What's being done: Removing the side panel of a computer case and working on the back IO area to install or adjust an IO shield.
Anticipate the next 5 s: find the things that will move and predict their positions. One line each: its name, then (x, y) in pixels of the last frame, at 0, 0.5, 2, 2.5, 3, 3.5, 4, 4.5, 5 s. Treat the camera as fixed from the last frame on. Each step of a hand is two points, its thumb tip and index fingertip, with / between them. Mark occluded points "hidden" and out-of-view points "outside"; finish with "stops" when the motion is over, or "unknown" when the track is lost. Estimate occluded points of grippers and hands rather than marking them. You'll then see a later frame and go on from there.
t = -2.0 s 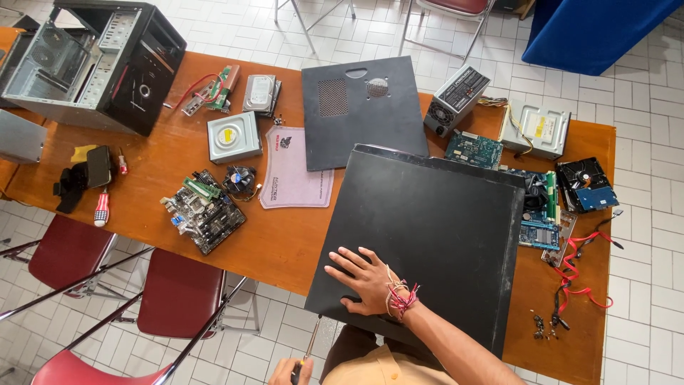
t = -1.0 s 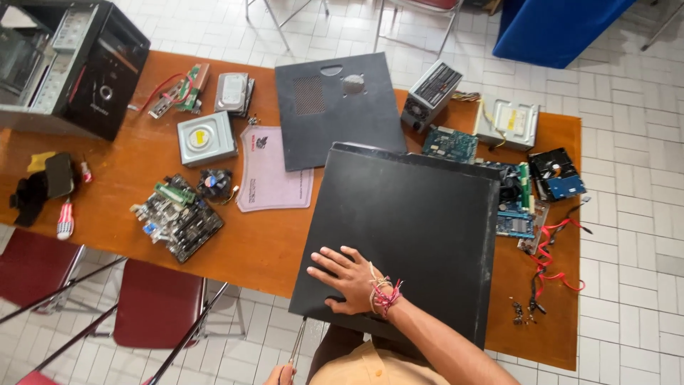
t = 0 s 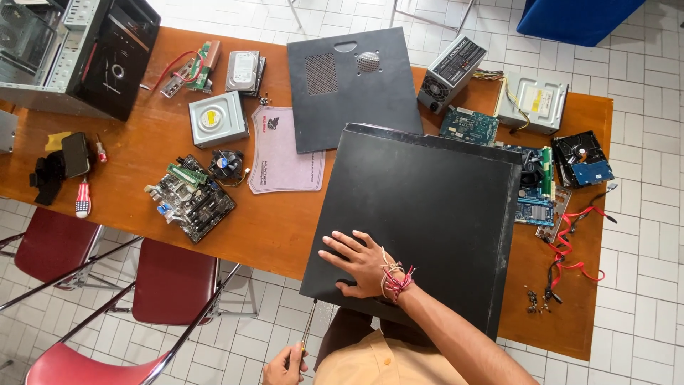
left hand: (298, 344)/(307, 359) (311, 353)/(297, 353) (302, 350)/(306, 353) (313, 350)/(299, 353) (297, 345)/(308, 355) (299, 344)/(310, 355) (309, 352)/(304, 357) (303, 347)/(309, 349) (311, 350)/(301, 362)

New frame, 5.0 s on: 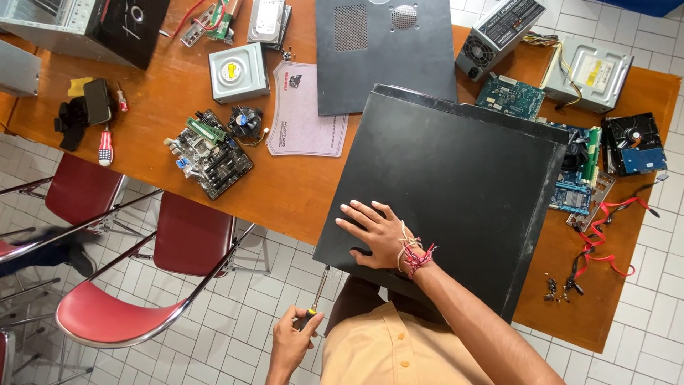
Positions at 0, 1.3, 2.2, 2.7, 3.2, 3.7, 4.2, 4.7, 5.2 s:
left hand: (321, 314)/(311, 323) (318, 315)/(312, 319) (320, 310)/(315, 327) (319, 314)/(310, 321) (307, 308)/(316, 318) (324, 315)/(304, 314) (307, 308)/(315, 315) (325, 316)/(310, 318) (310, 310)/(315, 314)
right hand: (351, 249)/(336, 221) (351, 249)/(335, 221) (347, 246)/(340, 224) (334, 282)/(336, 283) (328, 280)/(325, 283) (332, 274)/(318, 271) stops

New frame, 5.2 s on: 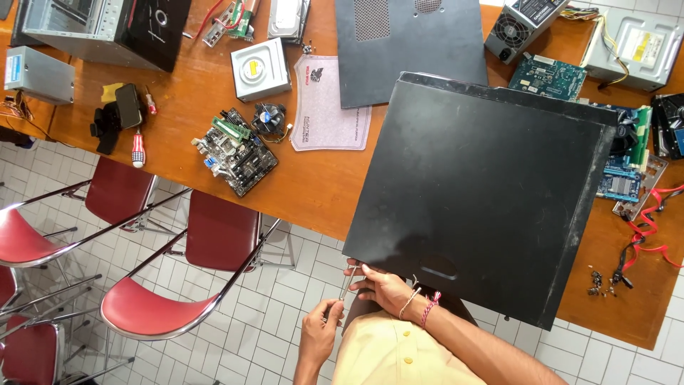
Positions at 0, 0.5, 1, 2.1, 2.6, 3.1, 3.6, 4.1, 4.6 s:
left hand: (340, 304)/(345, 307) (342, 301)/(346, 303) (353, 310)/(348, 308) (354, 310)/(343, 310) (349, 307)/(345, 307) (342, 304)/(349, 309) (355, 310)/(343, 309) (349, 307)/(346, 308) (344, 310)/(347, 314)

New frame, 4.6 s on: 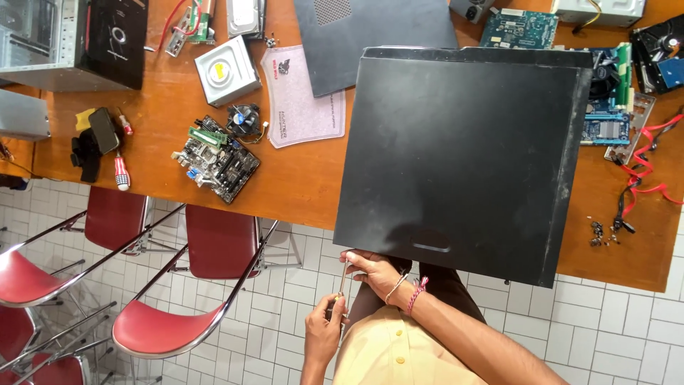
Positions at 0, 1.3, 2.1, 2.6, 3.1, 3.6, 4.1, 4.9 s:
black and yellow screwdriver: (340, 295) (471, 261) (473, 236) stops
small case screw: (347, 256) (487, 242) hidden hidden hidden hidden hidden hidden
left hand: (341, 299)/(347, 302) (474, 259)/(483, 261) (476, 229)/(483, 237) stops
right hand: (347, 255)/(342, 256) (487, 233)/(487, 230) (563, 216)/(573, 219) (572, 214)/(583, 221) (600, 240)/(610, 242) (598, 237)/(609, 241) (590, 250)/(587, 252) (539, 258)/(534, 254)

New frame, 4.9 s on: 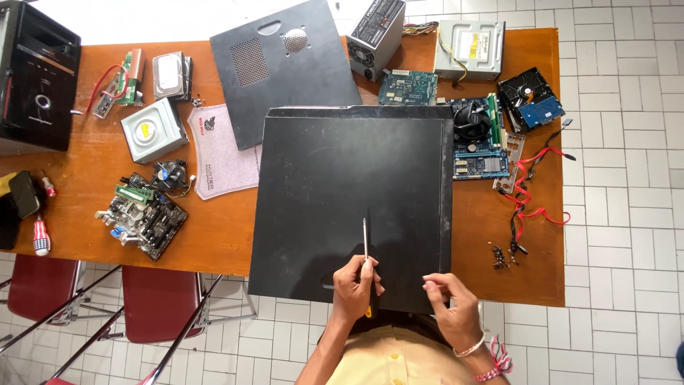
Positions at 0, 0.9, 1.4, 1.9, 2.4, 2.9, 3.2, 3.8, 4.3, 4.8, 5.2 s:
black and yellow screwdriver: (367, 265) (392, 269) (447, 327) (422, 367) (408, 368) (406, 368) (404, 367) (414, 361) (444, 340) (469, 243) (462, 240)
left hand: (368, 261)/(377, 269) (405, 271)/(401, 264) (433, 269)/(449, 238) (436, 267)/(450, 230) stops
right hand: (428, 285)/(425, 281) (396, 285)/(392, 283) (459, 330)/(440, 344) (437, 372)/outside (422, 371)/outside (420, 371)/outside (417, 372)/outside (430, 365)/(410, 377) (444, 333)/(436, 337) (467, 253)/(479, 250) (462, 248)/(477, 240)

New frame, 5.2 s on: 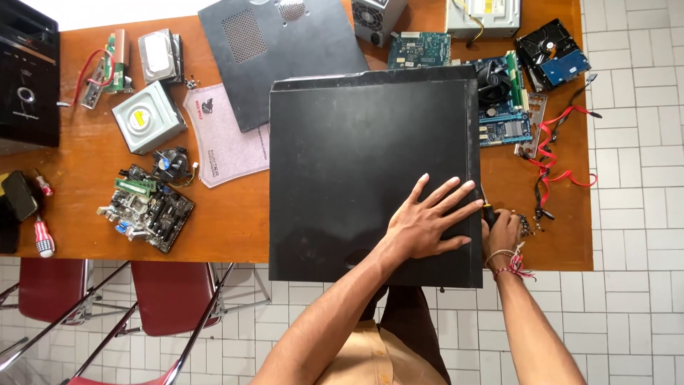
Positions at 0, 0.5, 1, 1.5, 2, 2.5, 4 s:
black and yellow screwdriver: (488, 212) (491, 227) stops
right hand: (482, 221)/(498, 212) (484, 303)/(468, 301) (445, 290)/(437, 299) (438, 293)/(437, 295) stops

